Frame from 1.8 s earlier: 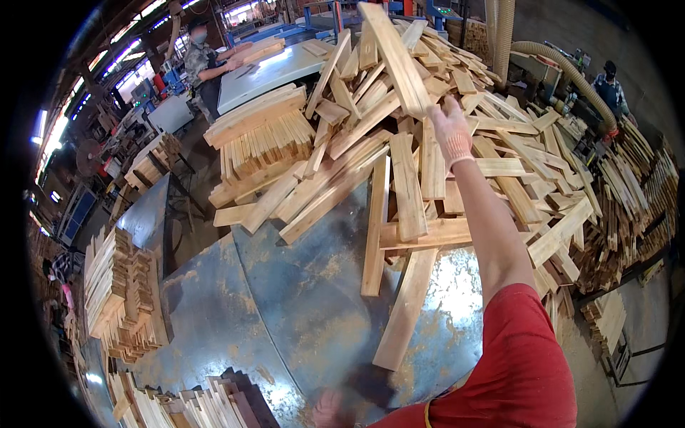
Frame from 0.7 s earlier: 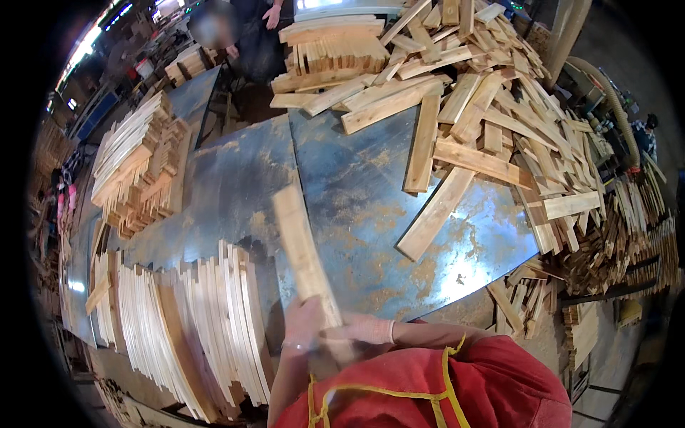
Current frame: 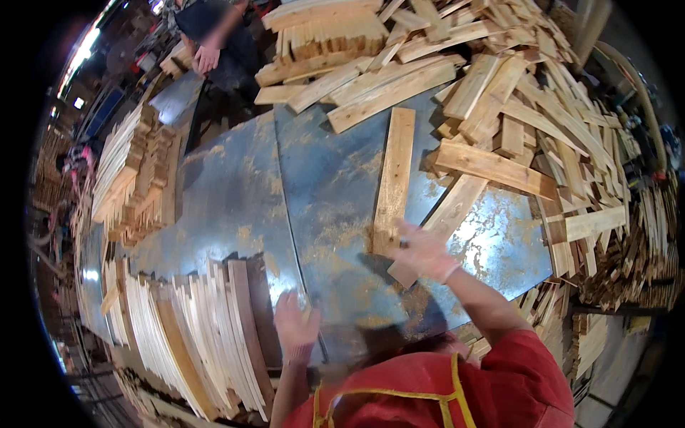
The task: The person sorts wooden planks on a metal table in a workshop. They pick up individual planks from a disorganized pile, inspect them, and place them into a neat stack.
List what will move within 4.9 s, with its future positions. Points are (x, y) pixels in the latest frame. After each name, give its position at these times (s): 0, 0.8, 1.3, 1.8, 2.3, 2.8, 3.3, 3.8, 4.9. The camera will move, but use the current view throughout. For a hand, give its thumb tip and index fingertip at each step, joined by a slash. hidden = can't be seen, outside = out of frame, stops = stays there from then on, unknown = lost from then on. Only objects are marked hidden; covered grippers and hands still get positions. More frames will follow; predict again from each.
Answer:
tan wooden plank: (394, 182) (315, 248) (210, 322) (376, 318) (446, 257) (358, 315) (187, 355) stops
pale wooden plank: (441, 227) (415, 221) (247, 300) hidden hidden hidden hidden hidden hidden
large bundle of planks: (217, 337) (217, 337) (217, 337) (217, 337) (217, 337) (217, 337) (217, 337) (241, 340) (164, 255)
left hand: (313, 313)/(293, 293) (321, 300)/(309, 280) (255, 387)/(251, 373) (304, 338)/(306, 326) (422, 299)/(421, 273) (379, 354)/(374, 335) (184, 369)/(171, 365) (244, 400)/(252, 393) (152, 318)/(136, 294)
right hand: (404, 244)/(406, 218) (411, 231)/(409, 200) (261, 340)/(266, 333) (443, 317)/(439, 295) (479, 314)/(482, 305) (442, 335)/(443, 316) (343, 357)/(329, 332) (264, 330)/(275, 314) (179, 292)/(184, 246)

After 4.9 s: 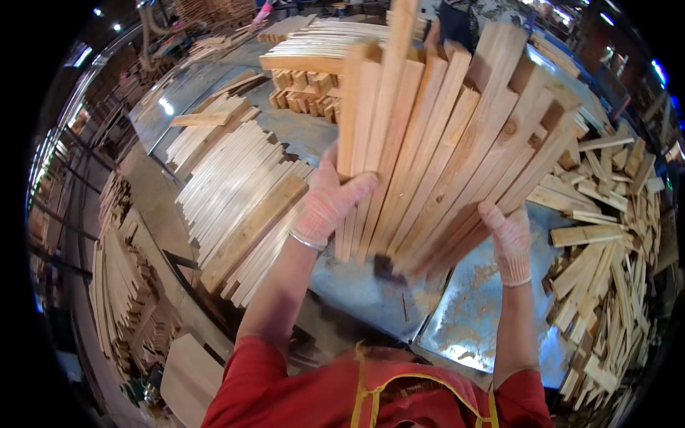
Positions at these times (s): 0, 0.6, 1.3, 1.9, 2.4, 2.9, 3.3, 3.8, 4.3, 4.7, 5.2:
large bundle of planks: (444, 160) (371, 263) (344, 263) (343, 257) (333, 247) (333, 247) (333, 247) hidden hidden hidden hidden
pale wooden plank: hidden hidden hidden hidden (390, 254) (504, 307) (602, 344) (595, 419) hidden hidden hidden
long pale wooden plank: hidden hidden hidden hidden hidden hidden hidden hidden hidden (565, 283) (525, 301)
left hand: (376, 183)/(353, 145) (308, 280)/(313, 270) (296, 338)/(293, 345) (322, 287)/(323, 276) (355, 312)/(363, 283) (485, 295)/(499, 267) (506, 317)/(511, 296) (566, 295)/(563, 289) (557, 295)/(550, 290) (550, 302)/(556, 291) (502, 346)/(498, 333)
right hand: (483, 203)/(492, 180) (410, 315)/(416, 293) (381, 267)/(388, 254) (377, 283)/(389, 271) (449, 275)/(458, 257) (522, 366)/(527, 359) (574, 373)/(573, 368) (588, 420)/(590, 420) unknown

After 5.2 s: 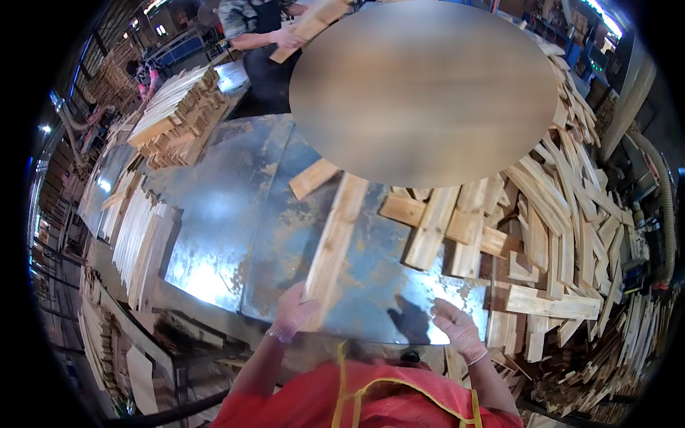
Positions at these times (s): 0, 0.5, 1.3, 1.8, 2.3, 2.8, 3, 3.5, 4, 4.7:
long pale wooden plank: (334, 246) (254, 221) (255, 222) (274, 226) (345, 208) (350, 235) (343, 243) (376, 231) (379, 263) (383, 305)
tan wooden plank: hidden (342, 150) (381, 233) (391, 231) (381, 212) (387, 262) (447, 283) hidden (618, 403) hidden
left hand: (315, 302)/(312, 288) (257, 275)/(250, 272) (256, 273)/(250, 273) (266, 278)/(266, 271) (342, 242)/(352, 242) (336, 271)/(341, 268) (328, 294)/(330, 277) (390, 301)/(395, 281) (426, 304)/(424, 292) (385, 341)/(383, 332)
right hand: (434, 320)/(436, 302) (360, 204)/(361, 207) (400, 243)/(419, 228) (401, 297)/(427, 280) (371, 245)/(382, 243) (371, 290)/(361, 290) (423, 332)/(428, 305) (566, 413)/(588, 408) (597, 410)/(598, 413) (547, 337)/(569, 313)

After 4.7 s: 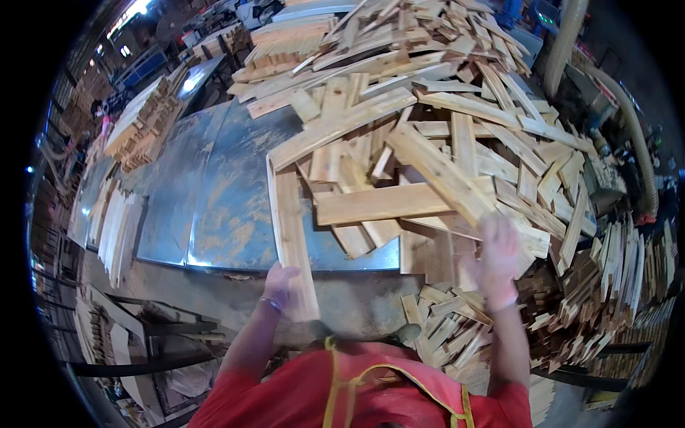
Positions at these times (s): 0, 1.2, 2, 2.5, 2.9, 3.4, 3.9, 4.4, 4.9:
long pale wooden plank: (289, 235) (232, 208) (208, 205) (206, 199) (205, 203) (191, 206) (181, 214) (168, 201) (172, 212)
knotty wooden plank: (441, 177) (228, 192) (192, 200) (191, 181) (193, 176) (174, 200) (165, 203) (151, 182) (172, 212)
light wooden plank: hidden (296, 145) (241, 217) (217, 211) (217, 216) (201, 218) (190, 217) (176, 205) (179, 213)
light wooden plank: hidden hidden hidden hidden (372, 134) (250, 207) (197, 220) (182, 209) (188, 213)
yellowish wooden plank: hidden hidden (373, 105) (333, 115) (229, 161) stops
left hand: (294, 270)/(295, 264) (244, 253)/(220, 238) (207, 247)/(193, 232) (210, 254)/(190, 231) (209, 256)/(189, 236) (194, 252)/(180, 231) (191, 253)/(176, 236) (175, 239)/(162, 223) (166, 225)/(167, 223)
right hand: (474, 255)/(490, 220) (246, 247)/(248, 244) (220, 259)/(229, 258) (364, 134)/(394, 127) (359, 147)/(372, 138) (235, 230)/(250, 216) (195, 232)/(204, 221) (295, 163)/(313, 139) (182, 237)/(197, 225)

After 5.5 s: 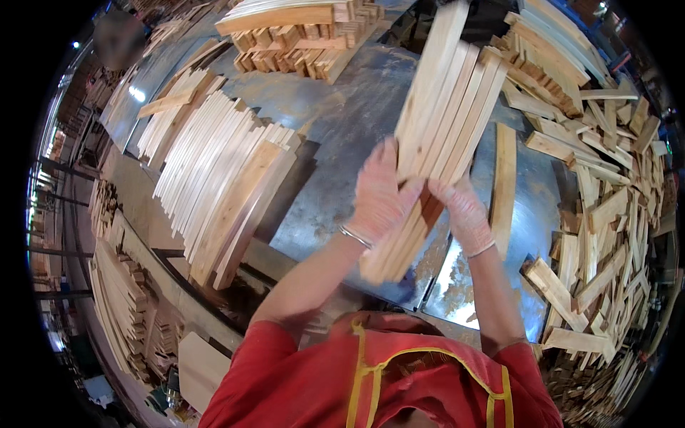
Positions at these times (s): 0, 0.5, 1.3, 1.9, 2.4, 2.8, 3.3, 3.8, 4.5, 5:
long pale wooden plank: (420, 123) (369, 226) (296, 199) hidden hidden hidden hidden hidden hidden hidden
knotty wooden plank: (433, 150) (391, 204) (308, 190) hidden hidden hidden hidden hidden hidden hidden
light wooden plank: (446, 153) (402, 207) (319, 192) hidden hidden hidden hidden hidden hidden hidden
light wooden plank: (460, 155) (412, 209) (331, 194) (310, 188) (289, 203) (291, 209) (291, 209) (291, 209) hidden hidden
pale wooden plank: hidden hidden hidden hidden (544, 270) (544, 270) (530, 265) (460, 226) (297, 191) (288, 204)
pale wooden plank: hidden hidden hidden hidden hidden (562, 222) (562, 222) (562, 222) (474, 253) (291, 212)
left hand: (417, 181)/(390, 139) (366, 227)/(367, 207) (297, 243)/(286, 223) (283, 220)/(273, 206) (212, 175)/(206, 166) (334, 253)/(331, 222) (413, 282)/(412, 252) (439, 276)/(431, 240) (297, 243)/(285, 208) (424, 286)/(430, 256)
right hand: (431, 182)/(440, 157) (399, 251)/(415, 217) (309, 238)/(336, 218) (310, 117)/(320, 111) (302, 208)/(309, 187) (471, 218)/(490, 202) (546, 256)/(561, 264) (467, 256)/(486, 236) (440, 282)/(432, 271) (610, 222)/(607, 217)

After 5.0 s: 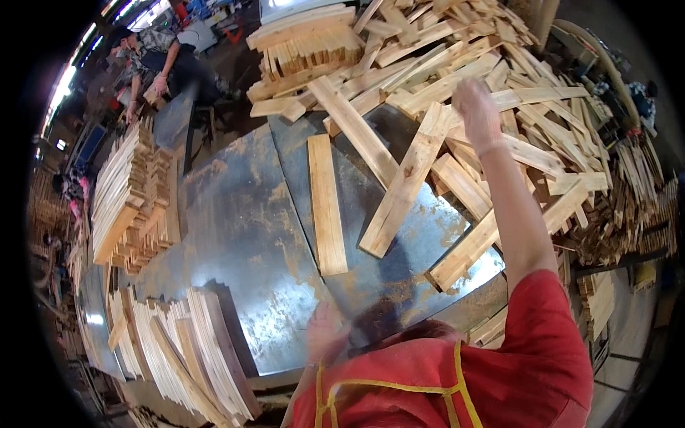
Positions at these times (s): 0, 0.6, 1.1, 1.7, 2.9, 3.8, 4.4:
yellowish wooden plank: (326, 203) (326, 203) (326, 203) (326, 203) (326, 203) (266, 297) (279, 298)
wooden plank with dark knot: (407, 180) (309, 228) (235, 319) (227, 306) (239, 345) (219, 340) (219, 340)
long wooden plank: (355, 131) (353, 127) (285, 250) (230, 311) hidden hidden hidden
knotty wooden plank: hidden hidden hidden (279, 214) (279, 214) (279, 214) (265, 301)
left hand: (346, 328)/(329, 304) (331, 278)/(329, 272) (295, 324)/(298, 315) (281, 334)/(285, 320) (283, 355)/(284, 342) (280, 331)/(255, 327) (310, 343)/(301, 323)
right hand: (455, 110)/(452, 107) (376, 203)/(385, 182) (347, 305)/(341, 281) (311, 360)/(310, 356) (271, 330)/(272, 327) (310, 248)/(304, 218) (306, 329)/(309, 303)

